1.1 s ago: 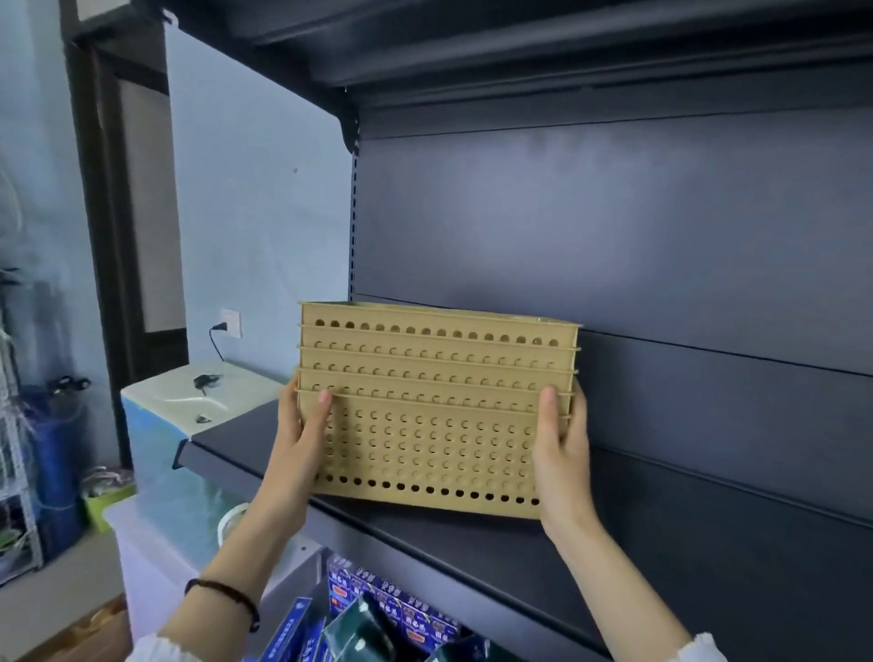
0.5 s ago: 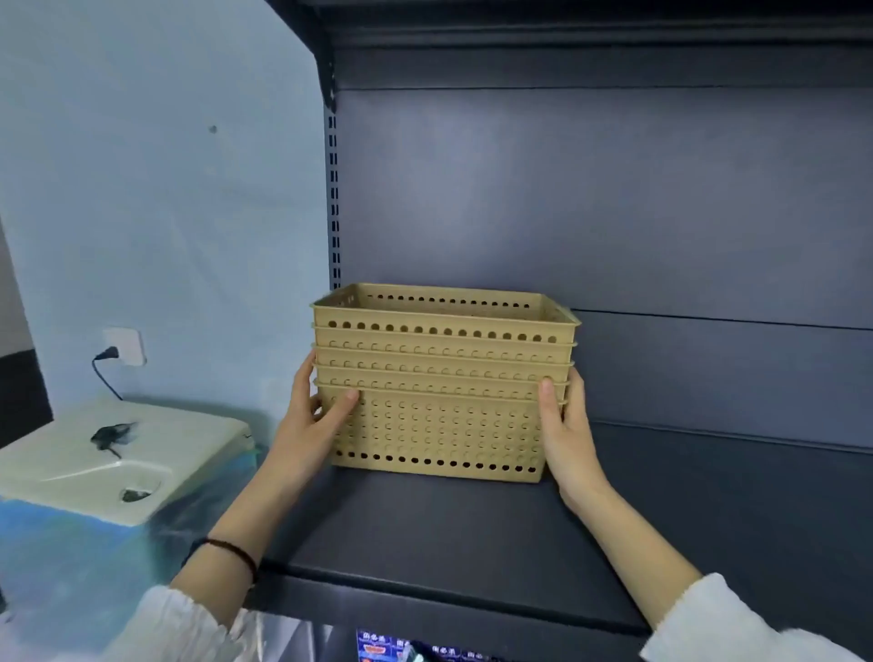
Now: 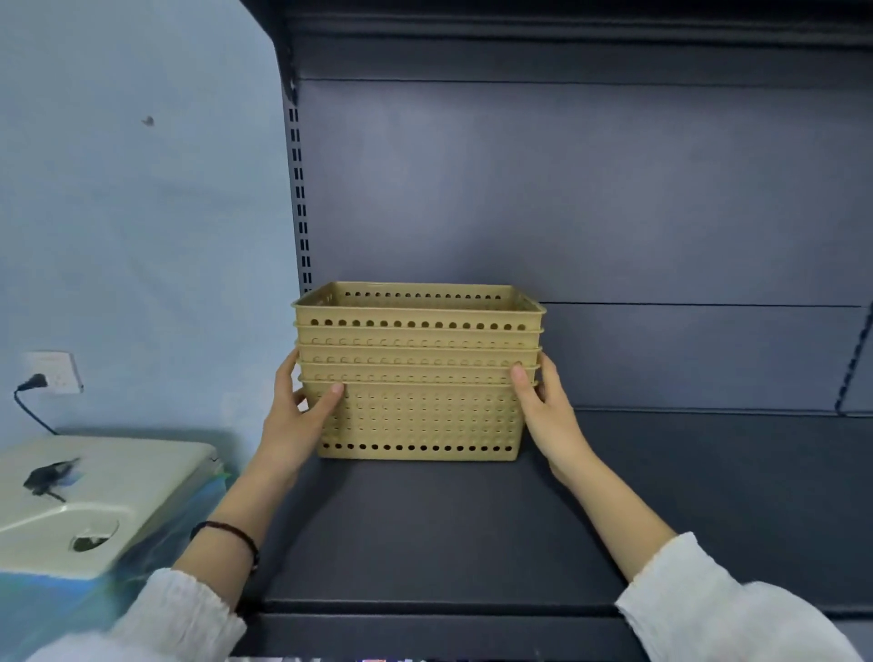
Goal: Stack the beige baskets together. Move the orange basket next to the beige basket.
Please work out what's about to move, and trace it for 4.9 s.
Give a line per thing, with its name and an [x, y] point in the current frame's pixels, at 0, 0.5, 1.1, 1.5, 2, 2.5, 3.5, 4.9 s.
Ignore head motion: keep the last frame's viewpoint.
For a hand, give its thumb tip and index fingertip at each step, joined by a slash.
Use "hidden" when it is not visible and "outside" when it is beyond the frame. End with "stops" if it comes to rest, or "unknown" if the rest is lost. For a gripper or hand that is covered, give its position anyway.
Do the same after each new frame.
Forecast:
stack of beige baskets: [419, 373] [394, 368] stops
left hand: [340, 383]/[298, 347] [689, 492]/[685, 466] outside outside outside outside outside unknown
right hand: [511, 363]/[521, 342] [833, 497]/[822, 473] outside outside outside outside outside unknown

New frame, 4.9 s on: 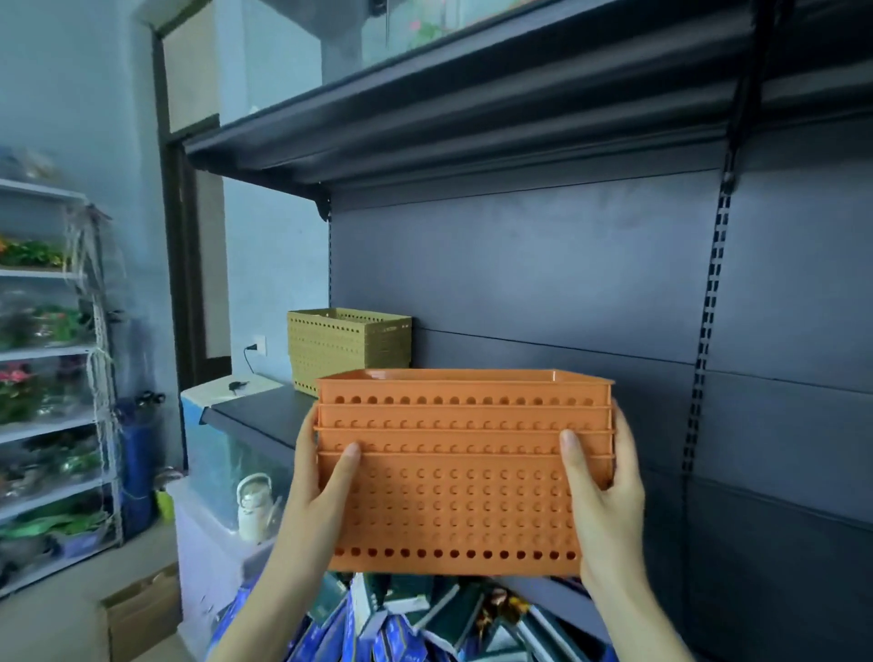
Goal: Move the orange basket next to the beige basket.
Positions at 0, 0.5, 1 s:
stack of orange baskets: hidden [426, 413] [441, 391]

